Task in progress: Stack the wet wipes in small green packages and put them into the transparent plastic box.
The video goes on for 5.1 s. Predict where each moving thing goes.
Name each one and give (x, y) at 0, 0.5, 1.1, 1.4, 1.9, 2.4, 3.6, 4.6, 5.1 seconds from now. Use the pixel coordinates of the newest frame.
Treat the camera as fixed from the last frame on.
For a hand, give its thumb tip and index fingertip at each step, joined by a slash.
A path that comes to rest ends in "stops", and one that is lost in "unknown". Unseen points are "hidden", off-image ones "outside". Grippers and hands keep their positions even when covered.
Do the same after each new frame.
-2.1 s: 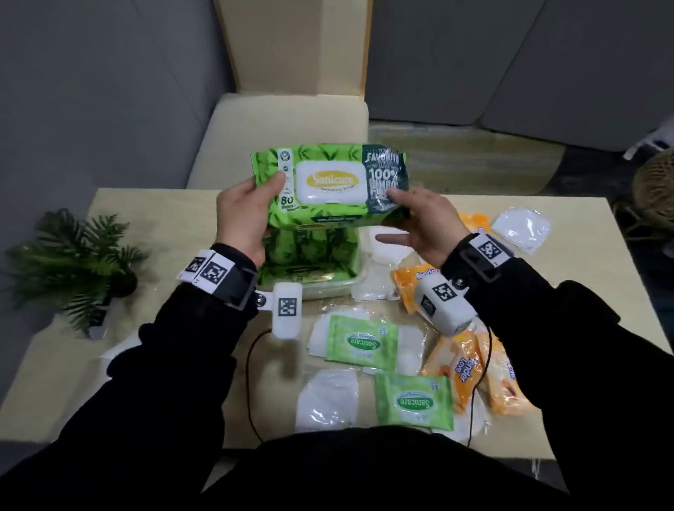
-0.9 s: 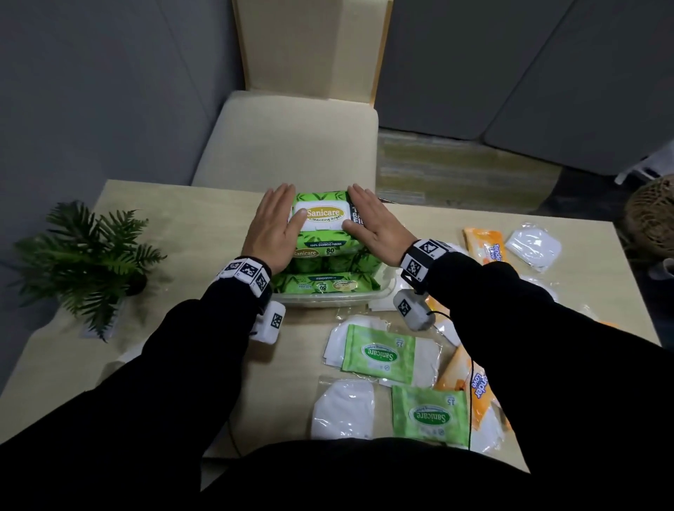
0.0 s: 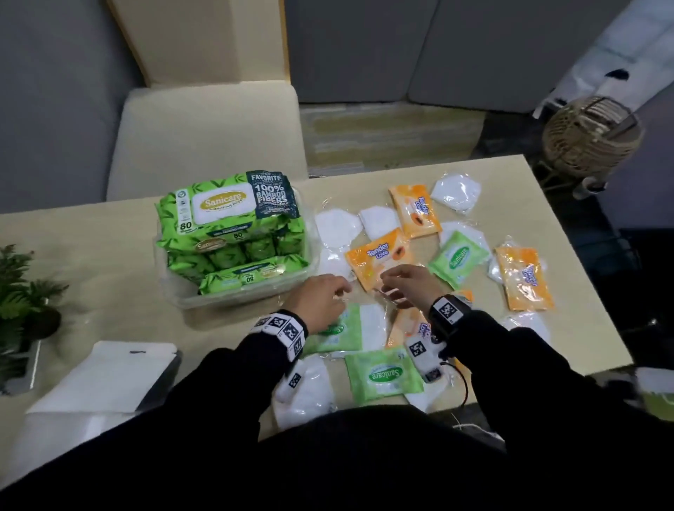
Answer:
small green wipes pack: (337, 330) (356, 316) (426, 275) (432, 284) (389, 269) (375, 271) (389, 292) (375, 281) (382, 291)
small green wipes pack: (458, 259) (458, 259) (458, 259) (458, 259) (445, 264) (455, 264) (444, 281) (375, 276) (379, 287)
left hand: (343, 304)/(350, 291) (357, 308)/(346, 308) (395, 263)/(401, 272) (434, 278)/(424, 264) (386, 269)/(382, 264) (371, 271)/(366, 272) (375, 284)/(373, 276) (366, 268)/(341, 256) (369, 289)/(352, 259)
right hand: (386, 281)/(383, 281) (401, 284)/(398, 291) (439, 280)/(435, 278) (446, 281)/(441, 284) (469, 257)/(445, 237) (455, 261)/(451, 243) (442, 274)/(447, 274) (372, 270)/(378, 255) (385, 292)/(394, 280)

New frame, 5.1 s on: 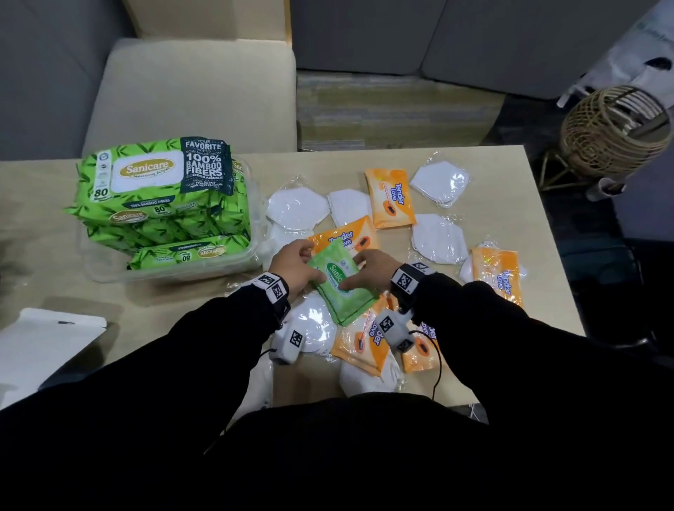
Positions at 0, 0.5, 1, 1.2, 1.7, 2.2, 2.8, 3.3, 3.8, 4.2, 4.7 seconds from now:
small green wipes pack: (341, 283) (391, 244) (428, 249) (426, 257) (425, 259) (411, 241) (275, 214) (187, 184) (201, 224) (213, 221) (211, 225)
left hand: (324, 280)/(312, 246) (387, 266)/(381, 238) (414, 266)/(411, 230) (411, 270)/(406, 238) (410, 274)/(399, 242) (392, 258)/(394, 224) (272, 232)/(262, 190) (169, 224)/(126, 174) (201, 254)/(170, 220) (200, 247)/(196, 245) (207, 244)/(187, 267)
right hand: (337, 286)/(352, 273) (394, 266)/(396, 237) (434, 282)/(444, 255) (431, 285)/(437, 261) (425, 280)/(431, 267) (418, 277)/(419, 256) (297, 239)/(293, 203) (213, 216)/(221, 190) (220, 244)/(226, 222) (223, 240)/(245, 213) (225, 239)/(234, 209)

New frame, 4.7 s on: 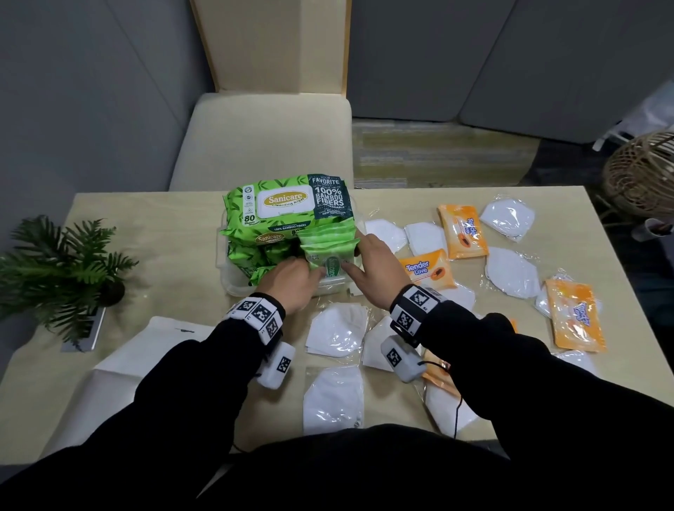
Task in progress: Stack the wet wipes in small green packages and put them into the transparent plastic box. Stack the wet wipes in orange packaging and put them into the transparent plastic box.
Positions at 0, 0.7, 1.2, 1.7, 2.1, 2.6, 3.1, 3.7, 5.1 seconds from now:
orange Tender Love wipes pack: (427, 270) (427, 270) (435, 272) (430, 284) (420, 280) (449, 259) (457, 280) (469, 289) (430, 275)
orange Tender Love wipes pack: (462, 231) (462, 231) (462, 231) (462, 231) (462, 230) (476, 254) (471, 298) (470, 306) hidden
orange Tender Love wipes pack: (439, 373) (439, 373) (439, 373) (439, 373) (439, 373) (439, 373) (439, 373) (439, 373) (502, 327)
orange Tender Love wipes pack: (494, 362) (494, 362) (494, 362) (494, 362) (494, 362) (494, 362) (494, 362) (494, 362) (502, 338)
left hand: (323, 265)/(305, 284) (420, 228)/(398, 237) (423, 275)/(422, 258) (438, 293)/(416, 271) (419, 290)/(404, 258) (449, 266)/(446, 247) (467, 277)/(464, 261) (458, 317)/(461, 266) (511, 319)/(505, 308)
right hand: (340, 261)/(347, 236) (420, 266)/(418, 257) (505, 295)/(506, 292) (497, 269)/(500, 263) (471, 232)/(489, 236) (483, 258)/(479, 247) (481, 282)/(474, 283) (471, 291)/(467, 279) (522, 305)/(521, 305)

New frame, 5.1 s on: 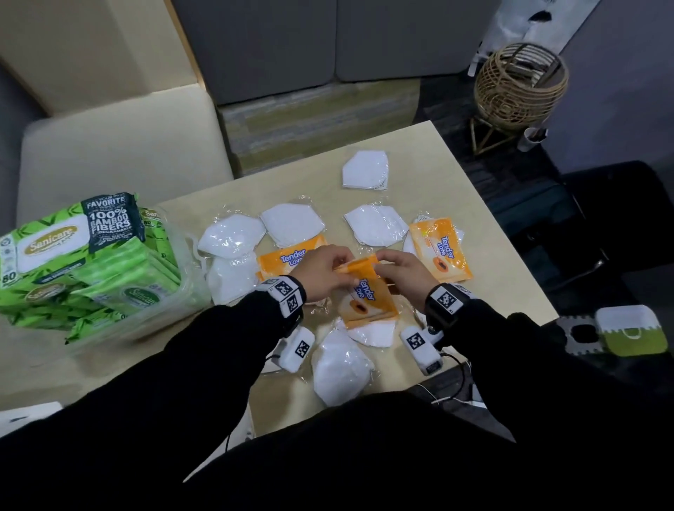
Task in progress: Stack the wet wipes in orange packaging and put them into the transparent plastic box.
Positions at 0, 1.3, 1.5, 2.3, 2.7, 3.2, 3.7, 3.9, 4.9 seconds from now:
orange Tender Love wipes pack: (290, 259) (290, 259) (290, 259) (290, 259) (290, 259) (290, 259) (290, 259) (290, 259) (309, 263)
orange Tender Love wipes pack: (364, 290) (349, 250) (351, 247) (340, 256) (384, 248) (391, 259) (389, 263) (390, 266) (375, 270)
orange Tender Love wipes pack: (440, 250) (430, 241) (397, 239) (345, 250) hidden hidden hidden hidden hidden
left hand: (359, 283)/(353, 274) (338, 267)/(341, 252) (338, 265)/(344, 245) (328, 261)/(300, 209) (359, 251)/(365, 243) (366, 258)/(375, 251) (366, 264)/(372, 250) (363, 264)/(372, 255) (304, 299)/(290, 249)
right hand: (369, 264)/(367, 265) (425, 248)/(428, 250) (391, 252)/(388, 250) (359, 273)/(363, 275) (399, 260)/(403, 248) (407, 276)/(406, 266) (400, 279)/(407, 279) (401, 278)/(407, 279) (385, 275)/(387, 267)

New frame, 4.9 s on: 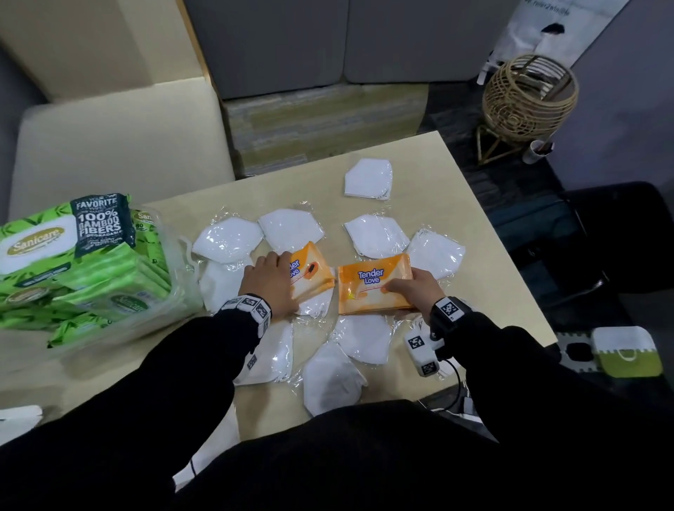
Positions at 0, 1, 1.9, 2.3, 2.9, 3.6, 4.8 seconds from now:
orange Tender Love wipes pack: (306, 273) (366, 283) (382, 269) (377, 271) (367, 270) (320, 246) (7, 287)
orange Tender Love wipes pack: (374, 284) (372, 305) hidden hidden hidden hidden hidden
left hand: (299, 309)/(287, 257) (349, 317)/(354, 261) (369, 288)/(363, 249) (363, 292)/(361, 253) (362, 290)/(355, 263) (330, 268)/(309, 245) (1, 319)/outside
right hand: (383, 290)/(386, 281) (381, 266)/(365, 284) (387, 296)/(398, 261) (383, 296)/(391, 259) (379, 295)/(383, 266) (325, 284)/(328, 263) outside/(13, 272)

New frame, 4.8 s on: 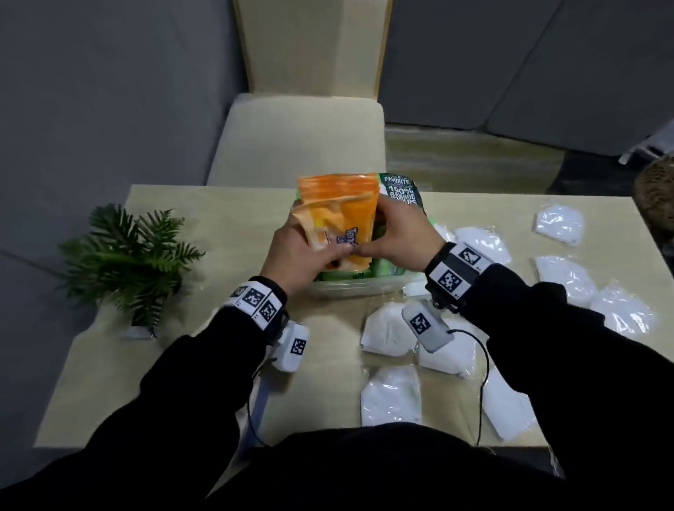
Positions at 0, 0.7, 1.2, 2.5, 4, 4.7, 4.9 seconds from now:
large green Sanicare wipes pack: (392, 193) (392, 193) (392, 193) (392, 193) (204, 197) stops
transparent plastic box: (356, 269) (356, 269) (356, 269) (358, 257) (240, 243) (233, 239) (236, 238)
small green wipes pack: (402, 246) (402, 246) (402, 246) (402, 246) (268, 173) (263, 169) (266, 167)
orange Tender Love wipes pack: (337, 223) (345, 246) (344, 248) (338, 252) (258, 228) (253, 223) (259, 222)
left hand: (350, 245)/(328, 221) (352, 252)/(318, 230) (352, 255)/(305, 196) (292, 237)/(295, 234) (222, 280)/(222, 277) (217, 274)/(219, 272) (224, 275)/(220, 270)
right hand: (348, 251)/(356, 214) (355, 258)/(358, 216) (423, 191)/(425, 179) (429, 240)/(420, 231) (292, 212)/(293, 199) (287, 222)/(286, 206) (290, 219)/(287, 204)

